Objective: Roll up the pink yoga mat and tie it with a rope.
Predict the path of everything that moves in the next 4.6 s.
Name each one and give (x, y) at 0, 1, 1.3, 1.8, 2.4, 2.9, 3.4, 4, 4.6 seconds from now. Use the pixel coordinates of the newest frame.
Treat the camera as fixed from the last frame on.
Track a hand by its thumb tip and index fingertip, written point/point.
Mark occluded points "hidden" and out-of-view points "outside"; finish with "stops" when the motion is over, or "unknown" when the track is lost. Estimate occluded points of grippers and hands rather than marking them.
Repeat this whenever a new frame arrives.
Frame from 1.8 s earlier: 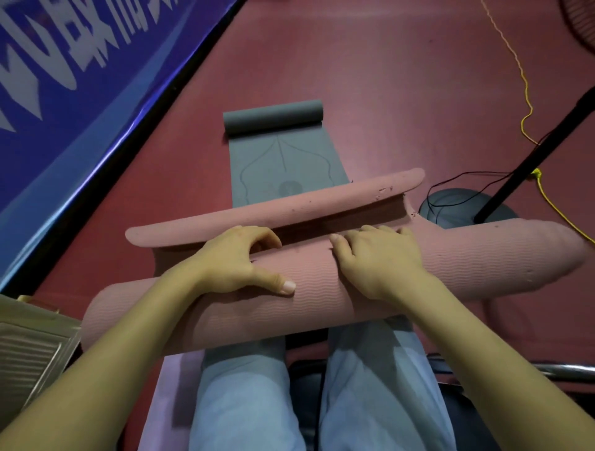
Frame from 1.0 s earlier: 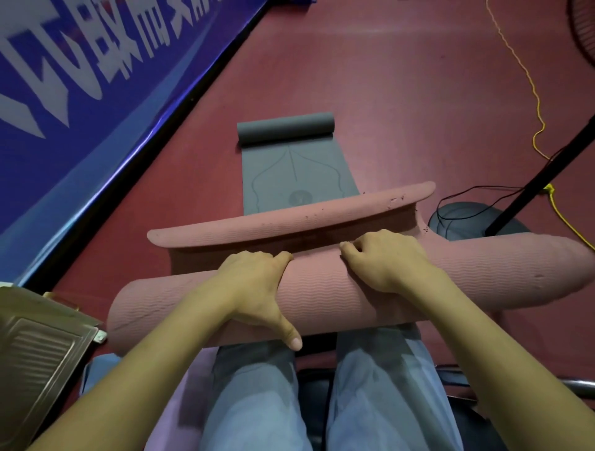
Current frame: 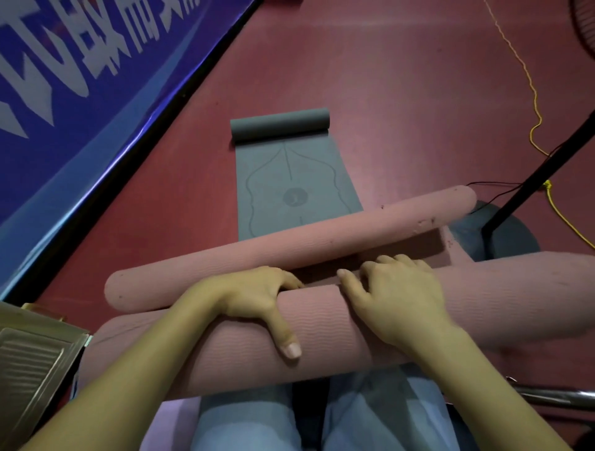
pink yoga mat: (330, 314) (323, 286) (317, 286) (321, 295) (326, 332) (324, 304) (320, 301) (326, 310) (338, 323)
left hand: (292, 357)/(305, 312) (283, 268)/(285, 258) (283, 340)/(285, 261) (287, 361)/(289, 277) (285, 397)/(300, 312) (287, 315)/(293, 259) (293, 331)/(289, 253) (296, 374)/(294, 272) (306, 375)/(295, 260)
right hand: (342, 271)/(364, 286) (324, 238)/(346, 257) (321, 248)/(345, 267) (326, 249)/(349, 263) (340, 271)/(360, 276) (346, 268)/(359, 248) (344, 260)/(359, 281) (342, 262)/(363, 280) (367, 328)/(390, 363)

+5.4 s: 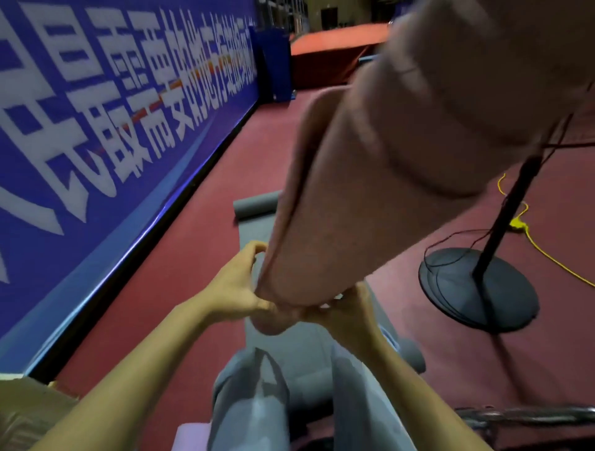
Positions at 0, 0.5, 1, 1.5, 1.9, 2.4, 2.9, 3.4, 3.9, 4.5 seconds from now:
pink yoga mat: (372, 186) (314, 242) (284, 262) (283, 282) (273, 291) (264, 296) (257, 294) (249, 291) (247, 294) (235, 293)
left hand: (284, 313)/(284, 249) (309, 302)/(284, 244) (288, 298)/(275, 258) (292, 310)/(271, 272) (289, 297)/(259, 263) (292, 300)/(258, 264) (285, 303)/(248, 266) (274, 296)/(239, 266) (280, 304)/(236, 260) (261, 302)/(224, 266)
right hand: (299, 303)/(322, 292) (306, 325)/(305, 298) (289, 305)/(290, 261) (249, 247)/(249, 202) (248, 268)/(252, 253) (241, 267)/(246, 253) (239, 271)/(247, 254) (231, 269)/(235, 254) (227, 278)/(230, 254) (228, 305)/(218, 263)

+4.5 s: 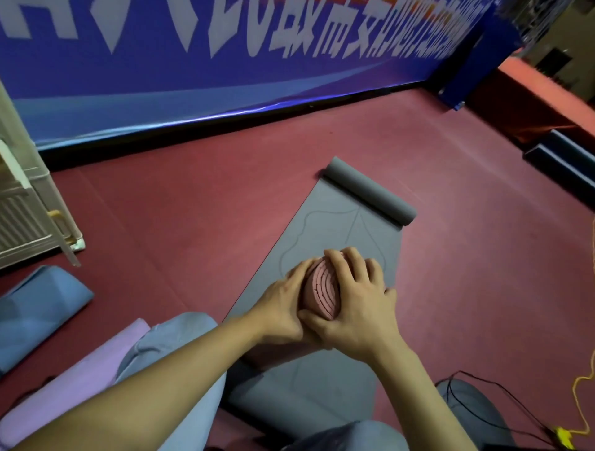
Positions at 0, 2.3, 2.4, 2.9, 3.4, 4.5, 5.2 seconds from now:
pink yoga mat: (314, 302) (147, 229) (155, 237) (281, 355) (331, 439) (372, 337) (372, 337)
black rope loop: hidden (67, 346) (63, 316) (204, 303) (328, 388) (350, 390) (312, 320)
black rope loop: hidden (72, 310) (63, 285) hidden hidden hidden outside
left hand: (332, 341)/(323, 253) (58, 352)/(49, 359) (61, 329)/(58, 341) (234, 303)/(220, 320) (334, 394)/(345, 371) (316, 335)/(325, 317) (291, 293)/(273, 313)
right hand: (301, 316)/(325, 251) (134, 255)/(152, 204) (147, 275)/(170, 210) (272, 344)/(314, 279) (336, 405)/(351, 328) (374, 436)/(386, 361) (348, 349)/(353, 357)

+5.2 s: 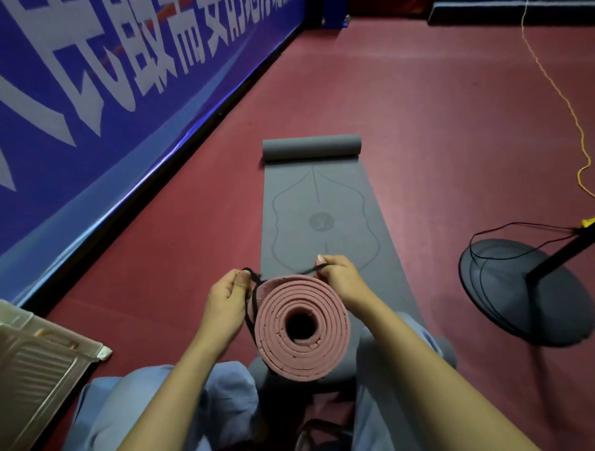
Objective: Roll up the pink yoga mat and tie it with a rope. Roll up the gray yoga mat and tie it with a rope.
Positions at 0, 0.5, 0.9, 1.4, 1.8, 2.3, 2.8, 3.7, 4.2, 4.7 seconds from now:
pink yoga mat: (302, 330) (302, 330) (302, 330) (302, 330) (302, 330) (302, 330) (261, 269) (211, 303) outside (121, 390)
black rope loop: (279, 276) (300, 339) (301, 333) (308, 332) (298, 329) (304, 323) (292, 336) hidden hidden (102, 415)
black rope loop: (251, 302) (260, 321) (254, 314) (193, 322) (209, 337) stops
left hand: (245, 268)/(248, 292) (247, 302)/(252, 309) (235, 293)/(243, 296) (148, 323)/(150, 329) (228, 302)/(227, 316) (265, 280)/(270, 291) (248, 324)/(254, 317) (194, 379)/(144, 303) outside (148, 416)/(138, 415)
right hand: (323, 278)/(326, 280) (334, 290)/(336, 298) (336, 287)/(336, 295) (339, 292)/(337, 299) (321, 287)/(329, 302) (330, 295)/(328, 302) (304, 286)/(323, 295) (247, 337)/(246, 327) (240, 334)/(244, 338) (266, 324)/(271, 333)

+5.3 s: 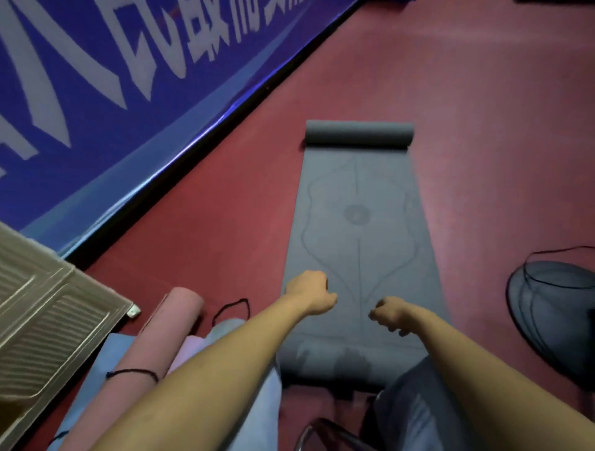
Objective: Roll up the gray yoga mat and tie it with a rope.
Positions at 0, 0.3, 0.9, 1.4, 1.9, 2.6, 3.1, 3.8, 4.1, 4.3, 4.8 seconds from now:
gray yoga mat: (357, 228) (357, 228) (356, 230) (359, 232) (355, 229) (355, 281) (344, 293) (346, 286) (345, 287) (345, 287) (343, 280)
left hand: (330, 296)/(320, 297) (311, 317)/(307, 309) (312, 372)/(315, 354) (314, 342)/(317, 328) (277, 310)/(295, 300) (278, 374)/(251, 376) (294, 419)/(265, 412) (305, 379)/(265, 386) (308, 385)/(279, 398) (316, 427)/(275, 418) (310, 391)/(279, 394)
right hand: (372, 315)/(378, 320) (377, 308)/(381, 315) (373, 310)/(377, 315) (410, 353)/(392, 295) (400, 336)/(413, 299) (426, 432)/(431, 414) (420, 440)/(426, 436) (416, 413)/(447, 431) outside/(447, 433) (419, 431)/(438, 419) (429, 383)/(434, 388)

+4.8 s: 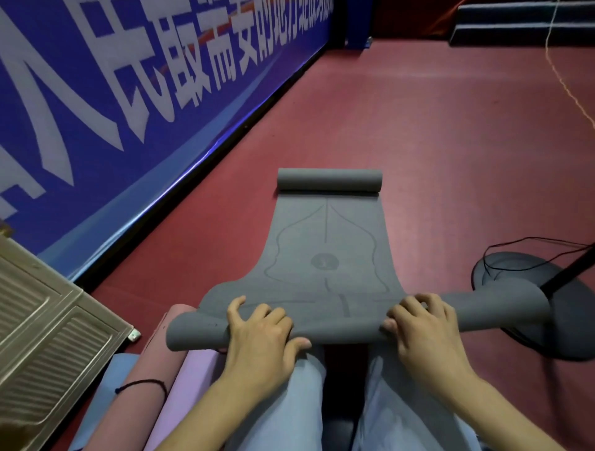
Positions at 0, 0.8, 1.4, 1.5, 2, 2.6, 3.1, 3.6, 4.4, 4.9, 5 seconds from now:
gray yoga mat: (327, 270) (332, 277) (334, 276) (334, 275) (333, 274) (338, 285) (343, 284) (340, 279) (338, 295) (337, 288) (336, 287)
left hand: (306, 337)/(282, 344) (306, 327)/(281, 333) (301, 336)/(287, 323) (301, 337)/(286, 315) (308, 308)/(290, 311) (304, 342)/(298, 323) (316, 336)/(305, 332) (315, 332)/(291, 323) (316, 356)/(297, 355) (313, 323)/(298, 333) (320, 329)/(297, 339)
right hand: (391, 319)/(397, 327) (388, 339)/(404, 346) (385, 333)/(401, 339) (384, 329)/(402, 336) (381, 321)/(406, 325) (384, 372)/(400, 355) (385, 353)/(392, 339) (378, 336)/(394, 329) (395, 368)/(401, 352) (371, 324)/(387, 325) (367, 323)/(381, 324)

